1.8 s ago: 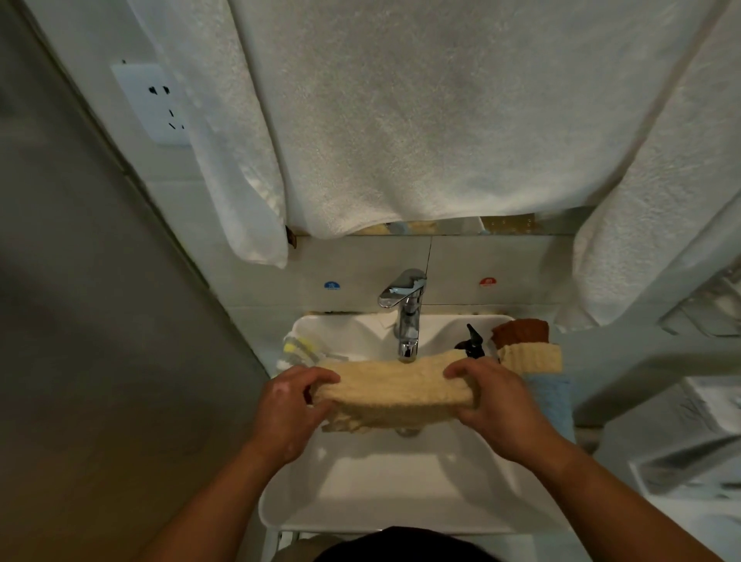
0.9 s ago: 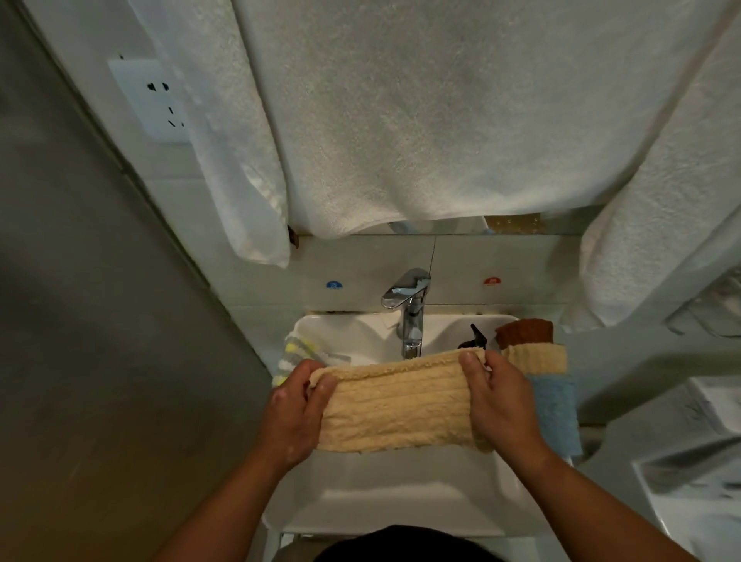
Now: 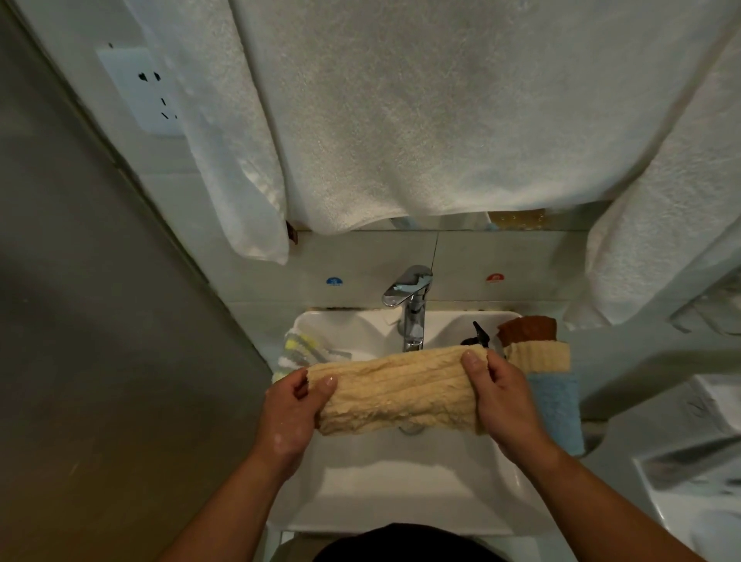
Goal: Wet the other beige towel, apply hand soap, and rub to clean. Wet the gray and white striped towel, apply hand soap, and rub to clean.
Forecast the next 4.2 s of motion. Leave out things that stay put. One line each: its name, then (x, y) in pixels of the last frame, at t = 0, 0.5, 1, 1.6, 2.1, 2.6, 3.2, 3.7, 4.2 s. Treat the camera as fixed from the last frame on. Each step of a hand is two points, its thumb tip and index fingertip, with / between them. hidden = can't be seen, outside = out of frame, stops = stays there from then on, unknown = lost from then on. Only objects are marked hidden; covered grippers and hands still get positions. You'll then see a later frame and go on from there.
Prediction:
beige ribbed towel: (396, 392) (398, 404) (389, 424) (425, 434) (572, 429) (558, 437) (555, 424) stops
gray and white striped towel: (286, 366) (286, 366) (286, 366) (286, 366) (286, 366) (286, 366) (286, 366) (286, 366) (266, 345)
left hand: (331, 379)/(334, 375) (313, 365)/(322, 390) (364, 387)/(367, 399) (400, 404)/(400, 411) (536, 396)/(534, 409) (537, 408)/(523, 424) (383, 413)/(367, 415) (257, 376)/(271, 361) (277, 363)/(269, 373)
right hand: (467, 352)/(453, 358) (459, 370)/(454, 381) (406, 388)/(405, 386) (448, 396)/(442, 430) (603, 398)/(589, 418) (574, 409)/(570, 432) (428, 412)/(436, 406) (330, 382)/(332, 376) (322, 386)/(327, 392)

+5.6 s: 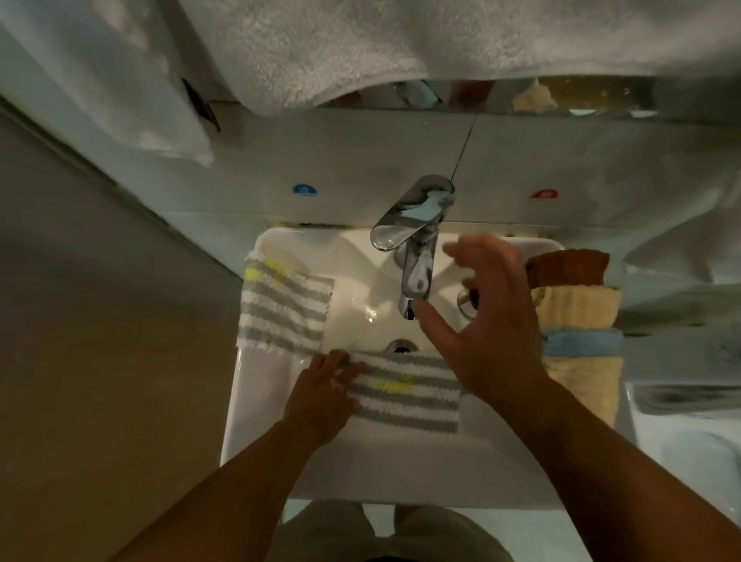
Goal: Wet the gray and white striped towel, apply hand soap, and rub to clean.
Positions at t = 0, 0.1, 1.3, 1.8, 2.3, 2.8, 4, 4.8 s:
gray and white striped towel: (401, 392) (400, 390) (398, 389) (400, 414) (399, 416) (394, 418) (393, 401) (387, 387)
soap dispenser with black pump: (469, 302) (469, 302) (469, 302) (469, 302) (469, 302) (469, 302) (469, 302) (467, 374)
left hand: (357, 399)/(364, 367) (359, 395)/(365, 361) (361, 397)/(366, 361) (372, 420)/(368, 379) (371, 425)/(366, 383) (364, 424)/(359, 382) (355, 403)/(356, 359) (343, 387)/(347, 345)
right hand: (414, 301)/(443, 251) (381, 285)/(413, 218) (425, 387)/(424, 359) (420, 427)/(431, 389) (418, 429)/(431, 391) (417, 434)/(426, 395) (431, 372)/(459, 332) (441, 394)/(458, 345)

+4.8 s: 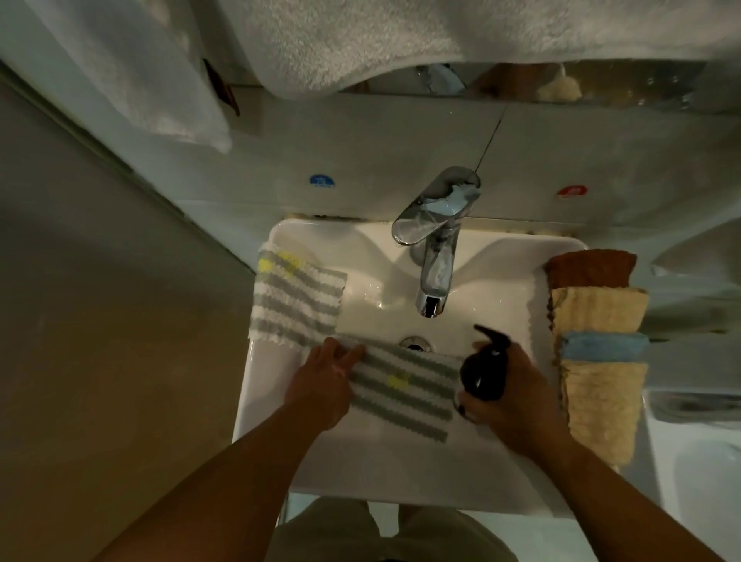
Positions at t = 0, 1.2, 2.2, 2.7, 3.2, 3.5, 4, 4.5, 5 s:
gray and white striped towel: (397, 385) (390, 384) (391, 384) (402, 387) (401, 387) (401, 387) (401, 400) (400, 387) (411, 358)
soap dispenser with black pump: (483, 374) (451, 415) (451, 410) (492, 312) (500, 318) (512, 297) stops
left hand: (353, 383)/(358, 340) (350, 387)/(360, 339) (353, 386)/(360, 339) (355, 389)/(361, 343) (353, 391)/(359, 344) (350, 374)/(351, 338) (373, 384)/(372, 378) (392, 350)/(404, 362) (405, 344)/(416, 353)
right hand: (455, 394)/(474, 345) (421, 437)/(404, 363) (412, 427)/(411, 349) (462, 320)/(489, 273) (473, 323)/(511, 292) (483, 323)/(516, 313) (420, 403)/(426, 399) (404, 357)/(397, 367) (418, 330)/(413, 341)

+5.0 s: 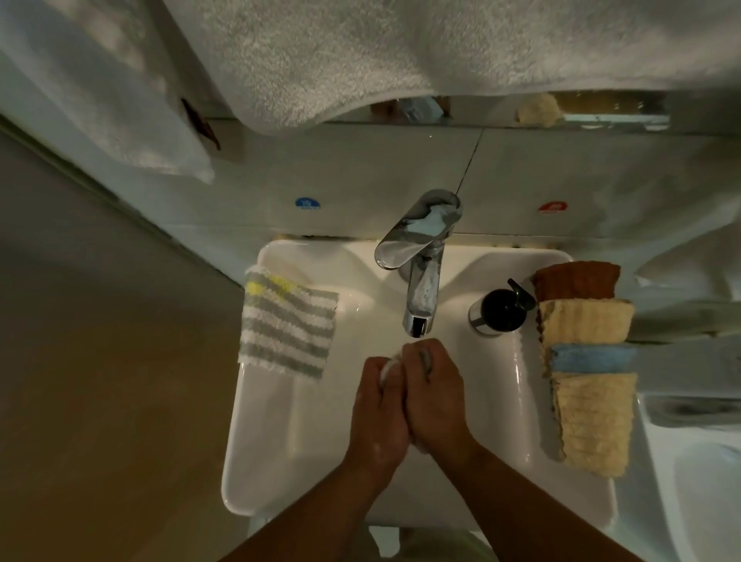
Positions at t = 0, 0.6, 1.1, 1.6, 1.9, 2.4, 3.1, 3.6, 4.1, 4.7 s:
gray and white striped towel: (402, 377) (388, 387) (404, 382) (407, 390) (401, 379) (408, 386) (405, 377) (415, 393) (402, 383) (402, 380)
left hand: (395, 363)/(407, 371) (379, 356)/(391, 372) (393, 366)/(402, 373) (413, 373)/(424, 384) (399, 367)/(408, 379) (411, 374)/(422, 377) (405, 365)/(416, 369) (413, 377)/(427, 377) (398, 358)/(409, 366) (397, 367)/(408, 373)
right hand: (408, 347)/(403, 359) (392, 374)/(385, 385) (400, 359)/(399, 374) (419, 349)/(414, 370) (406, 353)/(404, 367) (415, 340)/(414, 359) (411, 349)/(412, 369) (421, 342)/(423, 363) (410, 364)/(402, 386) (403, 352)/(407, 368)

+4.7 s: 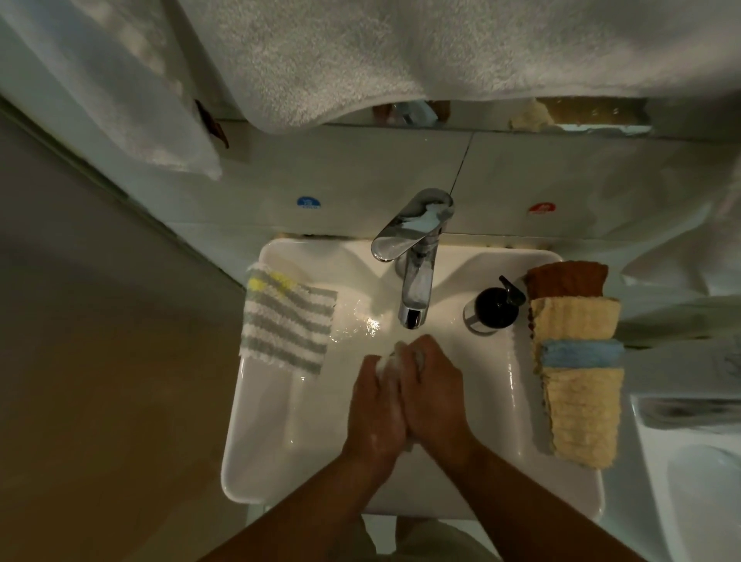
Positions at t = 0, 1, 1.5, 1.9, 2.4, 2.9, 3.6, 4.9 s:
gray and white striped towel: (397, 373) (389, 394) (407, 395) (397, 374) (401, 376) (388, 386) (400, 391) (395, 383)
left hand: (392, 361)/(403, 367) (382, 360)/(394, 371) (383, 367)/(386, 356) (391, 362)/(398, 367) (407, 365)/(408, 371) (377, 356)/(381, 364) (390, 359)/(393, 364) (386, 366)/(386, 367)
right hand: (398, 346)/(402, 362) (379, 422)/(367, 402) (416, 365)/(409, 368) (400, 356)/(399, 365) (410, 343)/(406, 365) (394, 363)/(390, 380) (406, 356)/(401, 378) (414, 352)/(397, 363)

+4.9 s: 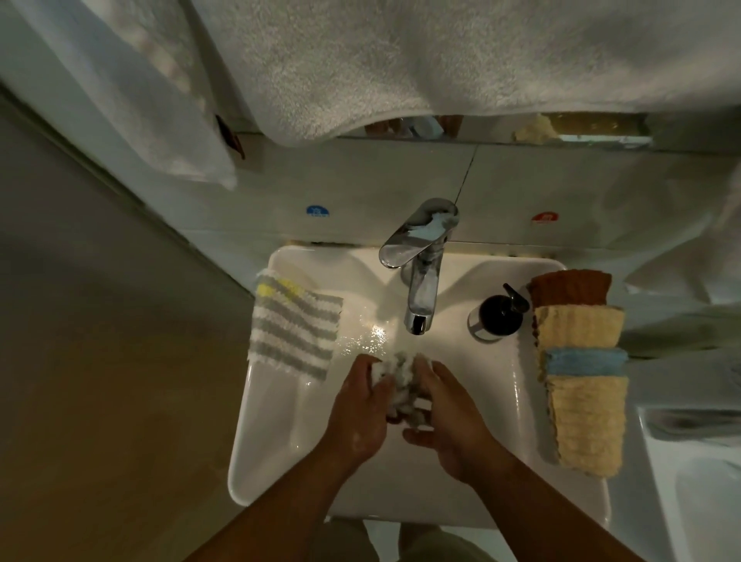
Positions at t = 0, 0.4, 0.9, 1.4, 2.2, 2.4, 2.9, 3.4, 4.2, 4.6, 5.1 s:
left hand: (392, 371)/(391, 371) (390, 360)/(392, 366) (399, 366)/(405, 378) (404, 364)/(400, 373) (391, 356)/(389, 360) (396, 362)/(398, 365) (403, 361)/(401, 356) (388, 354)/(376, 346) (380, 353)/(373, 345) (375, 344)/(373, 340) (402, 361)/(400, 357)
right hand: (420, 357)/(402, 368) (406, 381)/(401, 381) (409, 345)/(406, 368) (407, 364)/(399, 377) (403, 361)/(394, 386) (410, 350)/(403, 374) (415, 353)/(406, 376) (398, 377)/(391, 392) (395, 375)/(393, 388) (392, 365)/(389, 377) (416, 348)/(411, 377)

